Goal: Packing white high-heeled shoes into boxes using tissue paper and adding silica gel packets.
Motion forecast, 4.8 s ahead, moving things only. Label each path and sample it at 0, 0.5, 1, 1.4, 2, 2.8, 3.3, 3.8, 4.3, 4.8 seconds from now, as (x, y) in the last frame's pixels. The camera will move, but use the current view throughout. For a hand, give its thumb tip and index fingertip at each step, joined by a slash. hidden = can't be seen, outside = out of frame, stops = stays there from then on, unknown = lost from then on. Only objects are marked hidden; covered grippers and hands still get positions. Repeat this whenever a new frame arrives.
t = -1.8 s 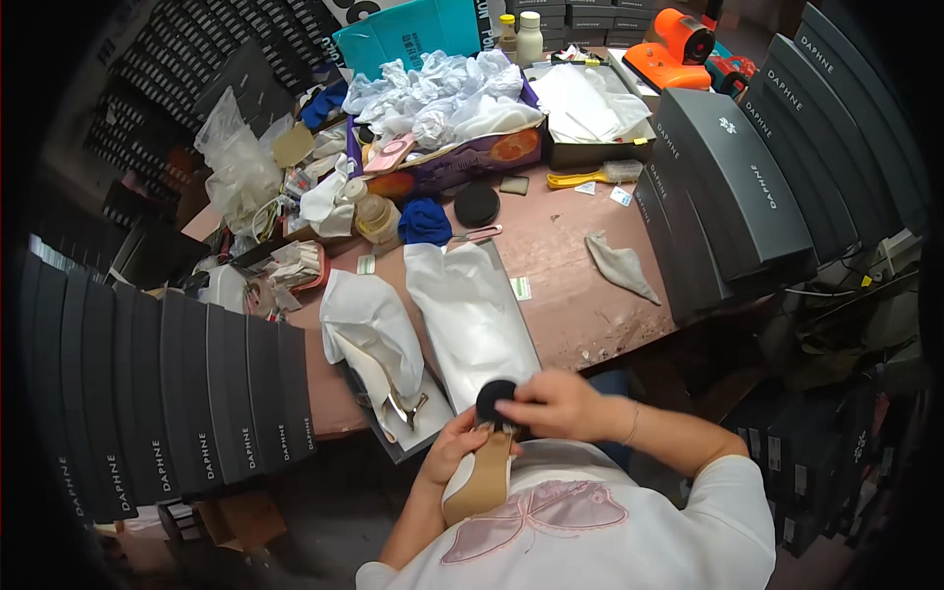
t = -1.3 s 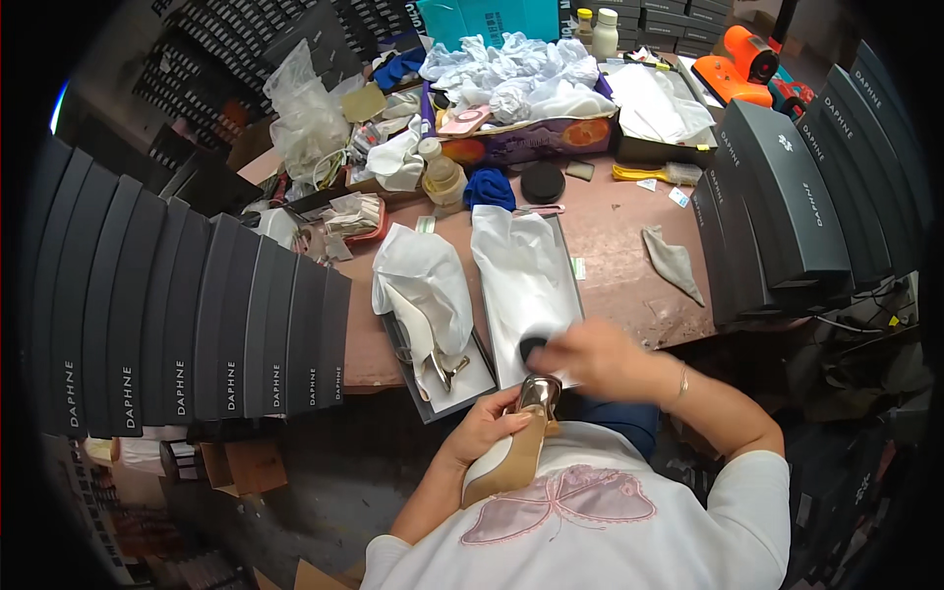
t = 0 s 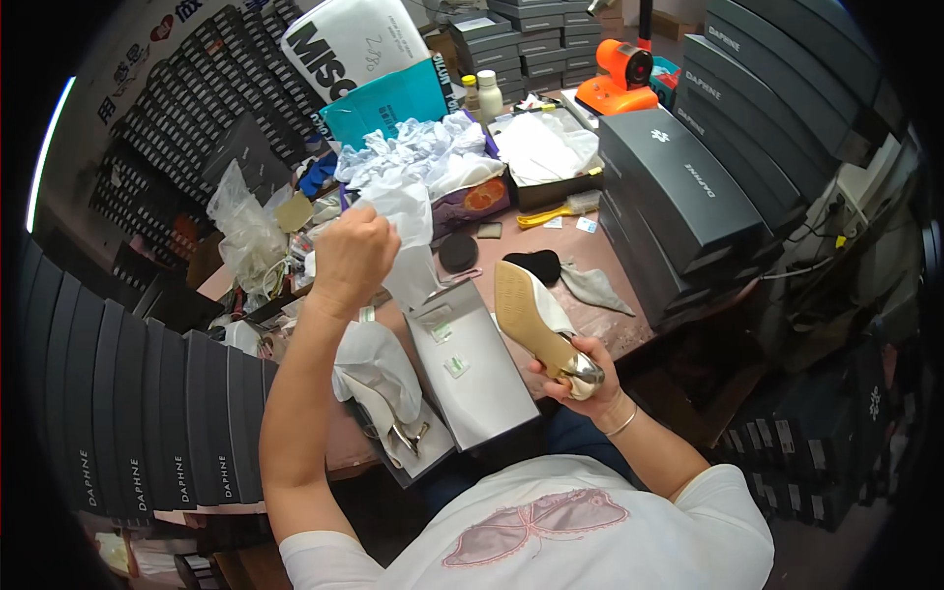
white high-heeled shoe: (543, 327) (537, 370) (515, 382) hidden hidden hidden hidden hidden hidden hidden
white high-heeled shoe: (382, 413) (382, 413) (382, 413) (382, 413) (361, 413) (481, 397) (521, 352) (468, 394) hidden hidden
white tissue shoe bag: (404, 236) (386, 263) (434, 328) (500, 351) (556, 340) (530, 325) stops
white tissue shoe bag: (378, 363) (378, 363) (378, 363) (378, 363) (378, 363) (391, 366) (402, 299) (405, 344) (435, 384) (315, 401)
left hand: (393, 228)/(374, 241) (449, 301)/(460, 272) (478, 409)/(490, 376) (588, 464)/(610, 439) (388, 424)/(375, 420) (348, 357)/(349, 355) (433, 335)/(423, 345) (439, 429)/(446, 396) (545, 466)/(546, 435) (358, 421)/(344, 406)
right hand: (577, 336)/(538, 339) (598, 390)/(546, 392) (506, 351)/(488, 351) (496, 364)/(491, 338) (585, 378)/(561, 357) (529, 430)/(508, 407) (571, 370)/(532, 357) (459, 363)/(456, 343) (423, 373)/(418, 336) (477, 460)/(444, 438)

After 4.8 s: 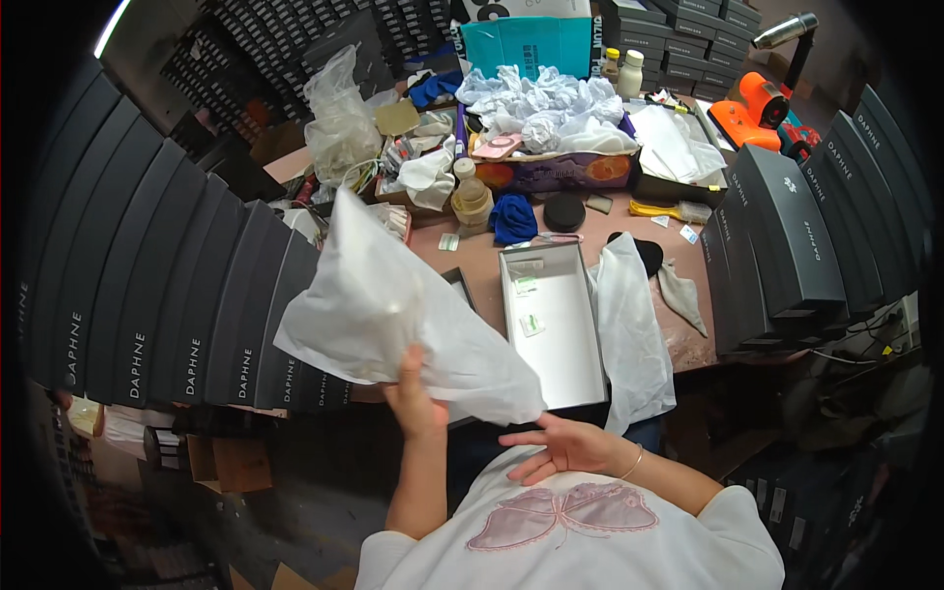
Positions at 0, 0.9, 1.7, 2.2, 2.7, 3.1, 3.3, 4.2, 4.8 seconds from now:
white tissue shoe bag: (631, 332) (631, 332) (602, 314) (577, 307) (623, 289) (549, 288) (560, 288) (601, 394) (676, 360)
white tissue shoe bag: (395, 317) (533, 319) (554, 311) stops
left hand: (427, 351)/(411, 330) (566, 331)/(574, 327) (553, 296)/(583, 305) (573, 367)/(566, 320) (582, 250)/(560, 224) (533, 295)/(544, 289) (526, 297)/(553, 289) (555, 379)/(579, 341) (614, 345)/(614, 346)
right hand: (550, 429)/(513, 396) (530, 362)/(537, 343) (653, 259)/(636, 256) (649, 418)/(637, 409) (645, 349)/(658, 306) (568, 347)/(563, 307) (620, 314)/(632, 278) (633, 397)/(634, 378) (716, 358)/(729, 346)

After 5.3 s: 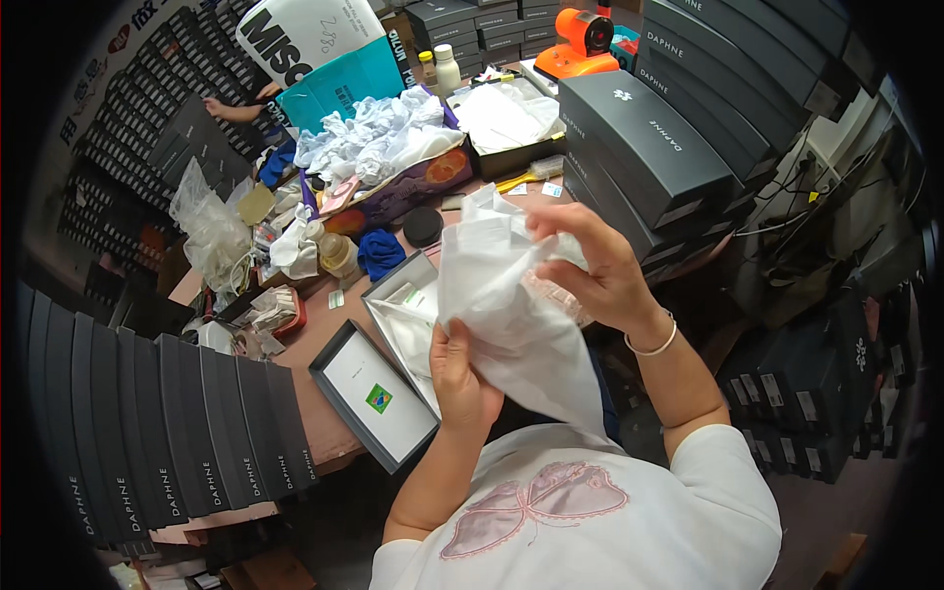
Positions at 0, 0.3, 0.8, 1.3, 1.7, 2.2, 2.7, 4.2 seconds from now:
white tissue shoe bag: (510, 310) (491, 302) (495, 309) (421, 296) (426, 332) (426, 332) hidden hidden
gray shoebox base: (413, 317) (413, 317) (413, 317) (413, 317) (413, 317) (405, 336) (434, 347) hidden
gray shoebox lid: (373, 394) (373, 394) (373, 394) (373, 394) (373, 394) (340, 353) (430, 332) hidden
left hand: (451, 318)/(469, 290) (417, 302)/(448, 270) (463, 346)/(462, 241) (434, 289)/(444, 272) (415, 399)/(402, 391) (362, 430)/(361, 404) (410, 373)/(414, 367) (381, 424)/(359, 393)
right hand: (540, 288)/(539, 212) (506, 402)/(493, 346) (560, 334)/(554, 295) (450, 315)/(443, 266) (445, 321)/(429, 301) (455, 320)/(449, 300) (451, 317)/(456, 319) unknown

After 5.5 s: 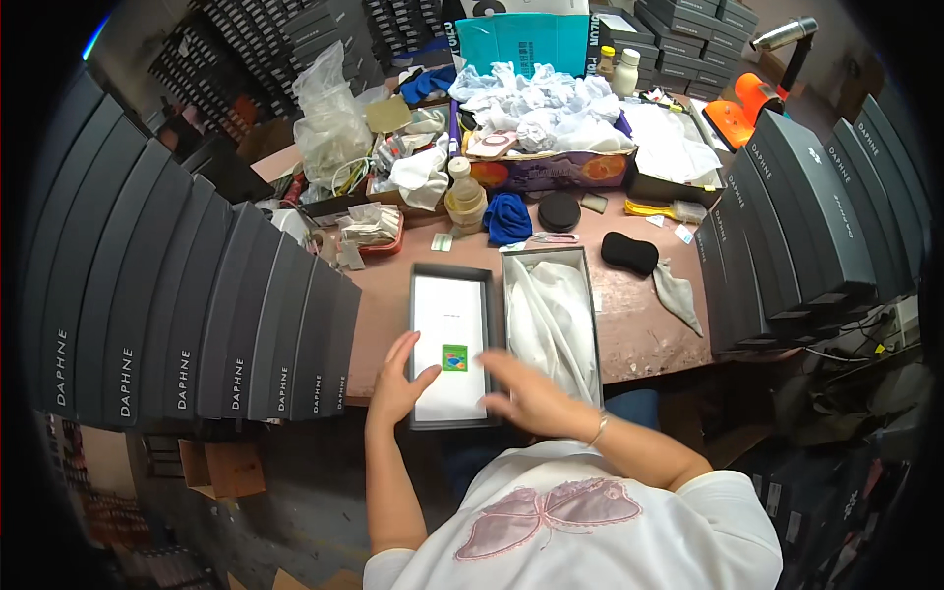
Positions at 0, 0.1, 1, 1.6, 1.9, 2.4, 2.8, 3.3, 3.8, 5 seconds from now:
white high-heeled shoe: hidden hidden hidden hidden hidden hidden hidden hidden (615, 288) (651, 299)
white tissue shoe bag: (552, 317) (552, 317) (554, 316) (524, 371) (529, 374) (497, 359) (499, 346) (545, 291) (433, 274) (426, 308)
white divider sheet: hidden hidden hidden (556, 292) (556, 292) (556, 292) (556, 292) (556, 292) (556, 292) (564, 330)
left hand: (439, 369)/(413, 335) (430, 365)/(412, 340) (552, 345)/(549, 338) (485, 335)/(511, 321) (465, 343)/(499, 322) (470, 344)/(489, 328) (419, 342)/(450, 308) (455, 285)/(459, 274) (427, 307)/(427, 297) (549, 323)/(553, 303)
right hand: (487, 397)/(484, 356) (524, 368)/(523, 324) (575, 299)/(563, 277) (558, 340)/(551, 324) (569, 348)/(565, 345) (586, 372)/(573, 363) (550, 387)/(545, 358) (586, 366)/(588, 324) (636, 344)/(633, 303) (678, 372)/(684, 336)

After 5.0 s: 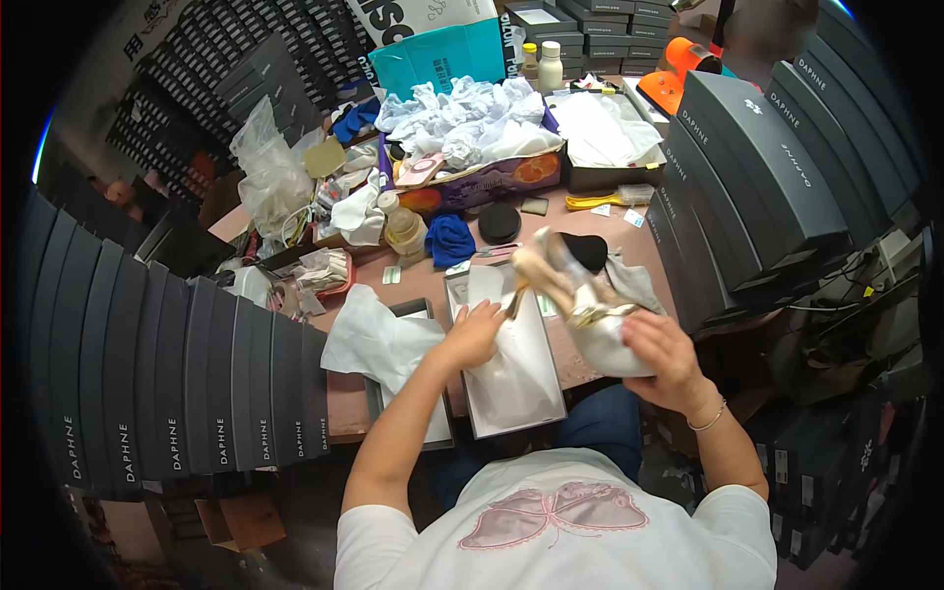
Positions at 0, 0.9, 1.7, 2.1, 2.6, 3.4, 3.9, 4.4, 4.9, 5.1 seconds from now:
white high-heeled shoe: (583, 302) (469, 408) (463, 430) (462, 443) (473, 448) (474, 435) (477, 442) (471, 418) stops
white divider sheet: (516, 342) (498, 333) stops
crumpled tissue paper ball: hidden (490, 396) (514, 297) (514, 297) (514, 297) (514, 297) (514, 297) (518, 282) (468, 418) (458, 404)
left hand: (499, 339)/(501, 317) (464, 423)/(494, 410) (408, 393)/(434, 377) (413, 400)/(433, 392) (420, 395)/(444, 387) (433, 390)/(455, 379) (447, 402)/(459, 387) (472, 424)/(492, 413) (481, 441)/(476, 406) (478, 433)/(478, 404)
right hand: (630, 370)/(621, 336) (497, 390)/(491, 378) (442, 459)/(450, 422) (445, 470)/(448, 445) (433, 432)/(446, 399) (473, 477)/(467, 429) (492, 436)/(485, 425) (517, 302)/(517, 280) (489, 434)/(473, 416) (460, 399)/(451, 358)

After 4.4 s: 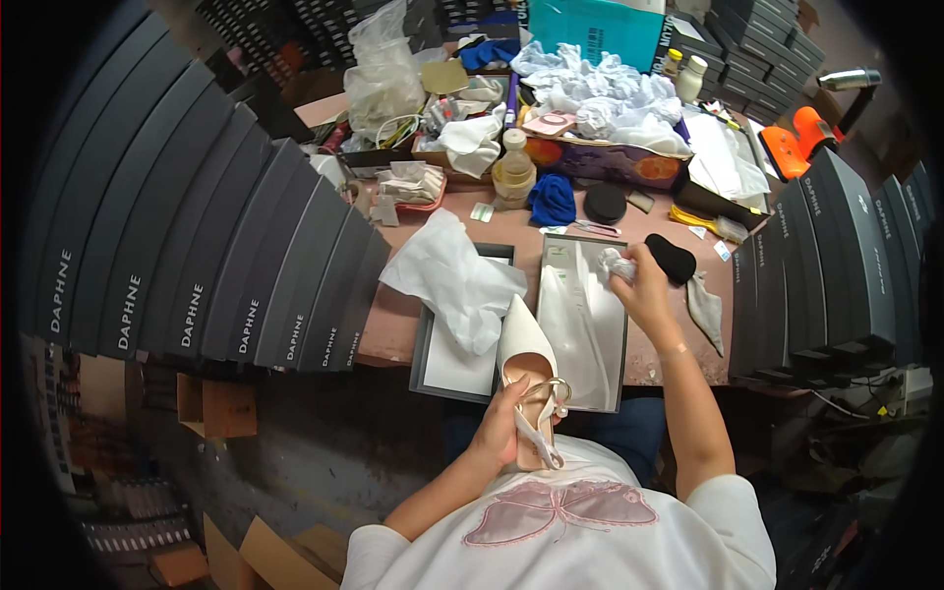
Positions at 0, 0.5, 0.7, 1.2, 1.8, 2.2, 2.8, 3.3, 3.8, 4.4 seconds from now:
white high-heeled shoe: (529, 381) (529, 375) (532, 376) (486, 346) (490, 356) (521, 346) (522, 373) (541, 428) (560, 405) (555, 419)
crumpled tissue paper ball: (618, 265) (529, 380) (529, 363) hidden hidden hidden hidden hidden hidden hidden
gray wiping cloth: (705, 311) (705, 311) (705, 311) (705, 311) (705, 311) (705, 311) (705, 311) (705, 311) (700, 291) (589, 404)
left hand: (531, 387)/(550, 383) (534, 407)/(535, 371) (533, 398)/(538, 370) (478, 340)/(523, 327) (480, 360)/(523, 338) (443, 340)/(487, 324) (406, 406)/(481, 373) (532, 386)/(562, 397) (552, 356)/(578, 357) (548, 372)/(577, 368)
right hand: (609, 284)/(617, 263) (543, 403)/(536, 380) (532, 358)/(540, 314) (535, 426)/(530, 402) (533, 420)/(532, 394) (589, 356)/(572, 375) (597, 336)/(591, 361) (602, 366)/(602, 375) (694, 282)/(698, 274) (594, 402)/(591, 389)

